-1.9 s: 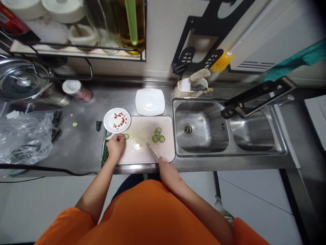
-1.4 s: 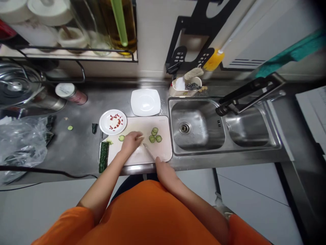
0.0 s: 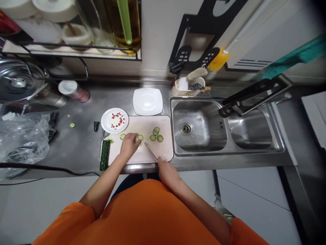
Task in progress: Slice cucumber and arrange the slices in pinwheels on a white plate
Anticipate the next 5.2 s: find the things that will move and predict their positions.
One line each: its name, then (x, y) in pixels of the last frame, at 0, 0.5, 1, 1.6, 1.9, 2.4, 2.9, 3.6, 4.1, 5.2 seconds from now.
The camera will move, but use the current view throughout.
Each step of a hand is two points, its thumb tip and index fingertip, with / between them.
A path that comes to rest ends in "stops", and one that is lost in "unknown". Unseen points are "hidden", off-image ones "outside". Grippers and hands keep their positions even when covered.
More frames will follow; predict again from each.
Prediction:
kitchen knife with black handle: (153, 154) (149, 149) (148, 148) (148, 148) (149, 150) (152, 153) (152, 153) (153, 154) (152, 153) (153, 150)
cucumber slice: (141, 137) (141, 138) (141, 137) (141, 137) (141, 138) (140, 139) (124, 137) stops
cucumber slice: (153, 137) (153, 137) (153, 137) (153, 137) (153, 137) (153, 137) (153, 137) (153, 138) (153, 138) (139, 136)
left hand: (140, 139)/(139, 134) (139, 140)/(139, 135) (139, 140)/(139, 135) (139, 139)/(139, 135) (139, 139)/(139, 135) (137, 139)/(138, 139) (120, 137)/(121, 136) (151, 138)/(151, 136) (151, 139)/(152, 136) (138, 139)/(137, 134)
right hand: (165, 168)/(159, 162) (157, 159)/(153, 156) (156, 159)/(152, 155) (156, 158)/(151, 155) (157, 162)/(153, 157) (162, 165)/(156, 161) (162, 165)/(157, 161) (161, 165)/(157, 163) (161, 165)/(157, 163) (162, 163)/(157, 156)

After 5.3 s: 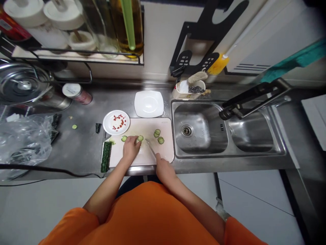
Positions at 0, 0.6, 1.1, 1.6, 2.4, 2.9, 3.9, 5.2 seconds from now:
kitchen knife with black handle: (153, 152) (148, 148) (148, 148) (149, 150) (153, 155) (152, 155) (154, 154) (149, 149)
cucumber slice: (141, 138) (141, 138) (141, 138) (141, 138) (126, 138) stops
cucumber slice: (158, 131) (158, 131) (158, 131) (158, 131) (158, 131) (158, 131) (143, 138) (142, 139)
left hand: (139, 141)/(138, 136) (139, 140)/(139, 136) (140, 140)/(139, 136) (140, 140)/(139, 135) (124, 137)/(123, 138) (134, 135)/(135, 132) (142, 136)/(143, 136) (140, 142)/(141, 137)
right hand: (162, 164)/(156, 157) (155, 158)/(151, 153) (155, 158)/(151, 153) (157, 163)/(152, 158) (163, 169)/(158, 164) (163, 168)/(157, 163) (164, 168)/(158, 163) (157, 160)/(153, 156)

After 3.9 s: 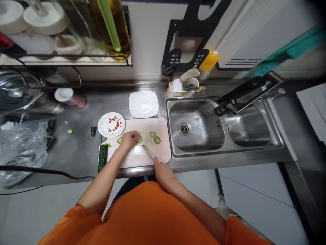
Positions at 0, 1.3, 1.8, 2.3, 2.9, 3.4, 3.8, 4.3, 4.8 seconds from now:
kitchen knife with black handle: (150, 154) (145, 150) (145, 149) (148, 154) (149, 154) (149, 155) (149, 155) (152, 155) (148, 151)
cucumber slice: (140, 139) (138, 140) (138, 140) (137, 141) (121, 140) stops
cucumber slice: (153, 134) (153, 134) (153, 134) (153, 134) (153, 134) (153, 134) (153, 135) (140, 141) (140, 141)
left hand: (138, 137)/(139, 137) (137, 142)/(137, 138) (136, 142)/(137, 138) (135, 141)/(135, 141) (119, 140)/(118, 139) (150, 135)/(151, 131) (152, 135)/(152, 134) (137, 139)/(139, 139) (138, 143)/(138, 139)
right hand: (161, 168)/(155, 163) (153, 160)/(149, 156) (152, 160)/(148, 156) (158, 166)/(153, 162) (159, 166)/(154, 160) (158, 166)/(153, 163) (158, 165)/(153, 161) (162, 167)/(157, 163) (156, 163)/(152, 159)

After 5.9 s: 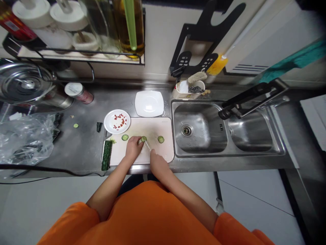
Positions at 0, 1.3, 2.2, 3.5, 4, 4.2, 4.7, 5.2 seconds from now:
kitchen knife with black handle: (149, 148) (154, 153) (155, 154) (154, 150) (151, 149) (151, 149) (151, 150) (154, 154)
cucumber slice: (144, 139) (126, 137) stops
cucumber slice: (161, 139) (161, 139) (162, 139) (144, 138) (144, 139) (144, 139) (144, 139) (138, 138)
left hand: (142, 141)/(143, 137) (124, 137)/(123, 136) (162, 140)/(161, 139) (143, 140)/(143, 136) (143, 140)/(143, 137) (143, 140)/(143, 137) (143, 140)/(143, 137) (136, 139)/(136, 138)
right hand: (156, 159)/(152, 155) (164, 167)/(159, 163) (162, 168)/(158, 161) (162, 163)/(158, 158) (159, 159)/(155, 155) (158, 160)/(154, 155) (159, 162)/(155, 157) (164, 167)/(159, 163)

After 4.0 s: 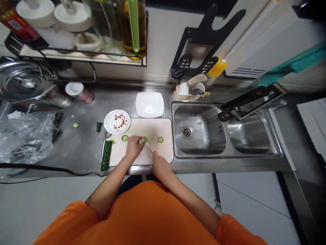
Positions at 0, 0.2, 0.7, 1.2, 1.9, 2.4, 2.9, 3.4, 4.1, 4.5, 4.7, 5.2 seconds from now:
kitchen knife with black handle: (151, 150) (150, 150) (151, 151) (154, 155) (154, 155) (155, 157) (155, 156) (154, 155) (149, 149) (149, 149) (149, 148) (151, 152)
cucumber slice: (144, 140) (144, 139) (144, 139) (138, 139) (126, 136) stops
cucumber slice: (160, 140) (160, 140) (160, 140) (160, 140) (160, 140) (161, 140) (159, 140) (142, 139) stops
left hand: (143, 141)/(143, 138) (143, 141)/(143, 138) (143, 141)/(143, 138) (136, 139)/(136, 139) (127, 136)/(127, 134) (158, 141)/(160, 141) (159, 139)/(158, 140) (141, 140)/(140, 137) stops
right hand: (158, 160)/(154, 156) (158, 161)/(154, 156) (159, 163)/(154, 158) (163, 168)/(159, 164) (164, 169)/(158, 164) (163, 167)/(158, 163) (164, 168)/(159, 163) (164, 169)/(159, 164) (157, 160)/(152, 156) (156, 160)/(152, 156) (155, 159)/(151, 155) (159, 165)/(155, 161)

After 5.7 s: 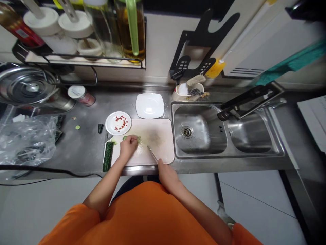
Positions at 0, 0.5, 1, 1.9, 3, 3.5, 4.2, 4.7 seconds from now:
kitchen knife with black handle: (154, 157) (155, 156) (155, 157) (170, 141) (170, 150) stops
square white plate: (150, 106) (150, 106) (150, 106) (150, 106) (150, 106) (150, 106) (149, 128) (148, 134)
cucumber slice: (139, 140) (126, 139) (126, 139) hidden hidden hidden hidden (126, 138)
left hand: (137, 140)/(137, 139) (122, 139)/(122, 138) (123, 140)/(124, 138) (132, 142)/(134, 141) (138, 114)/(137, 112) (140, 113)/(137, 111) (137, 137)/(137, 135) (136, 143)/(136, 141)
right hand: (165, 170)/(159, 166) (165, 170)/(160, 165) (165, 169)/(160, 165) (169, 156)/(169, 145) (169, 120)/(167, 120) (165, 110)/(163, 109) (166, 131)/(164, 129) (165, 138)/(164, 136)

